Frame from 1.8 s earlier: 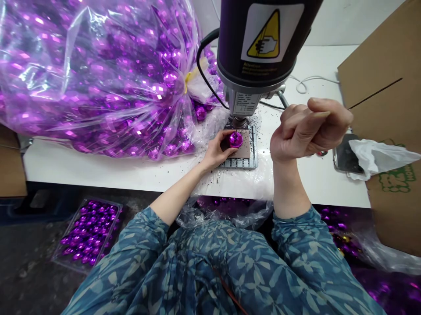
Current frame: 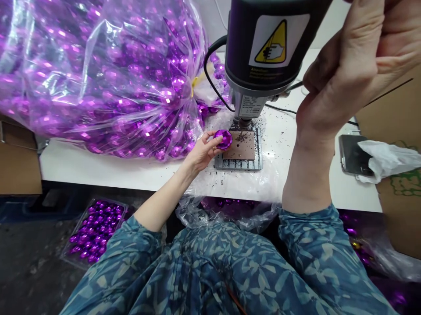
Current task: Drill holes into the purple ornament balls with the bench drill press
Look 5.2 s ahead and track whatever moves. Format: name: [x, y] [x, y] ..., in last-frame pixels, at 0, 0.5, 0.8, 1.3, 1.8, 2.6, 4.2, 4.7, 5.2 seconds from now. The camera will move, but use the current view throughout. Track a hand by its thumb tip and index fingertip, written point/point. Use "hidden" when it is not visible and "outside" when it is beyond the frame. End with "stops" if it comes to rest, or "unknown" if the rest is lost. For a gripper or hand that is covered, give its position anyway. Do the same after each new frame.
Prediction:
purple ornament ball: [223, 140] [235, 137] [239, 142] [240, 141] [239, 142] [236, 165] hidden hidden hidden
purple ornament ball: hidden hidden hidden hidden hidden hidden [236, 138] [240, 135] [224, 134]
drill press feed lever: [295, 86] [295, 87] [295, 87] [292, 96] [291, 101] [296, 85] hidden [298, 89] [294, 89]
left hand: [222, 134]/[219, 133] [238, 142]/[228, 135] [241, 150]/[236, 135] [243, 151]/[238, 134] [243, 151]/[238, 134] [243, 174]/[235, 158] [236, 143]/[234, 130] [243, 143]/[236, 130] [228, 140]/[219, 128]

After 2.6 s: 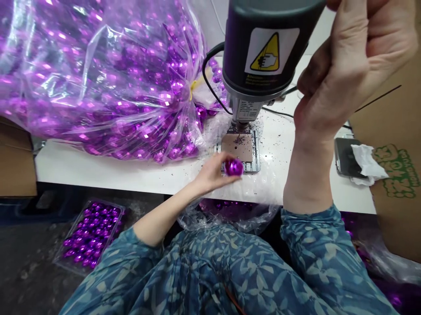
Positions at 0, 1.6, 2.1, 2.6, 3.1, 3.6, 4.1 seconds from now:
purple ornament ball: hidden [234, 140] [238, 137] [222, 136] [232, 140] [239, 143] [238, 144]
left hand: [240, 176]/[233, 159] [234, 145]/[232, 132] [241, 145]/[234, 132] [226, 142]/[217, 130] [234, 144]/[226, 135] [241, 153]/[236, 137] [241, 151]/[235, 136]

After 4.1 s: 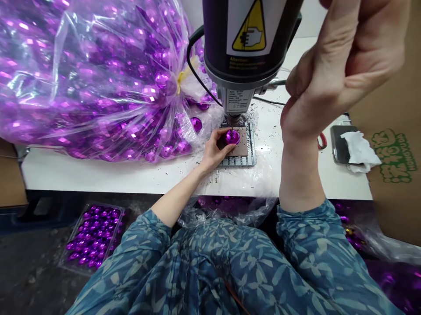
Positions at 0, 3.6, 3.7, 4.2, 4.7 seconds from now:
drill press feed lever: [280, 83] [280, 79] [280, 79] [276, 91] [276, 95]

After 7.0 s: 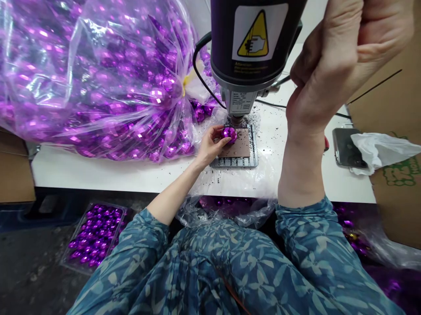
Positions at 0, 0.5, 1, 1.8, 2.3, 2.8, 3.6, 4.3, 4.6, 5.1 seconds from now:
purple ornament ball: [230, 135] [235, 139] [235, 138] [235, 139] [229, 160] hidden hidden hidden hidden hidden
purple ornament ball: [199, 115] [199, 115] [199, 115] [199, 115] [199, 115] [209, 124] [223, 137] [236, 138] stops
drill press feed lever: hidden [284, 82] [280, 90] [278, 97] [284, 78] [284, 79] [284, 80] [284, 80] [284, 82] [279, 91]
left hand: [231, 138]/[225, 127] [238, 147]/[233, 131] [238, 147]/[232, 132] [238, 147]/[231, 133] [235, 171]/[232, 158] [208, 118]/[207, 115] [227, 139]/[220, 133] [239, 148]/[233, 131] stops

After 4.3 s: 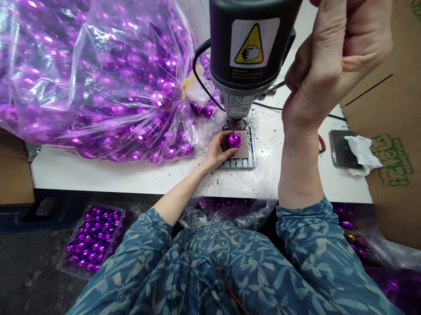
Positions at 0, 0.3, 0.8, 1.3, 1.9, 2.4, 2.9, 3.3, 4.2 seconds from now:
purple ornament ball: [234, 140] [234, 140] [233, 141] [232, 139] [227, 175] hidden hidden hidden hidden
purple ornament ball: [209, 111] [209, 111] [209, 111] [209, 111] [209, 111] [201, 113] [196, 114] [224, 142] [234, 140]
drill press feed lever: [279, 85] [278, 87] [275, 96] [275, 99] [279, 79] [280, 79] [280, 78] [280, 81] [280, 83]
left hand: [237, 149]/[232, 133] [238, 150]/[231, 134] [237, 150]/[231, 134] [237, 149]/[231, 133] [236, 188]/[233, 171] [212, 113]/[211, 110] [192, 109]/[198, 103] [225, 143]/[222, 132] [238, 148]/[232, 133]
right hand: outside/[306, 3] outside/[304, 8] [321, 78]/[302, 66] [307, 107]/[294, 100] outside outside outside outside outside

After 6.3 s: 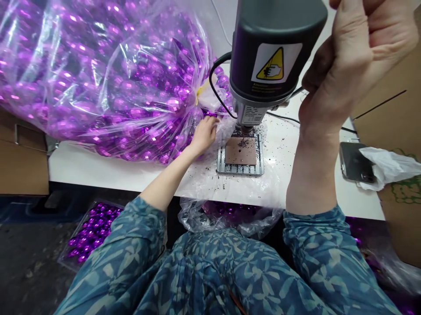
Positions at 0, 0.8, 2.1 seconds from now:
purple ornament ball: [212, 116] [223, 136] [328, 261]
left hand: [218, 128]/[223, 125] [213, 129]/[222, 131] [332, 252]/[327, 248]
right hand: outside/[323, 10] outside/[336, 21] unknown

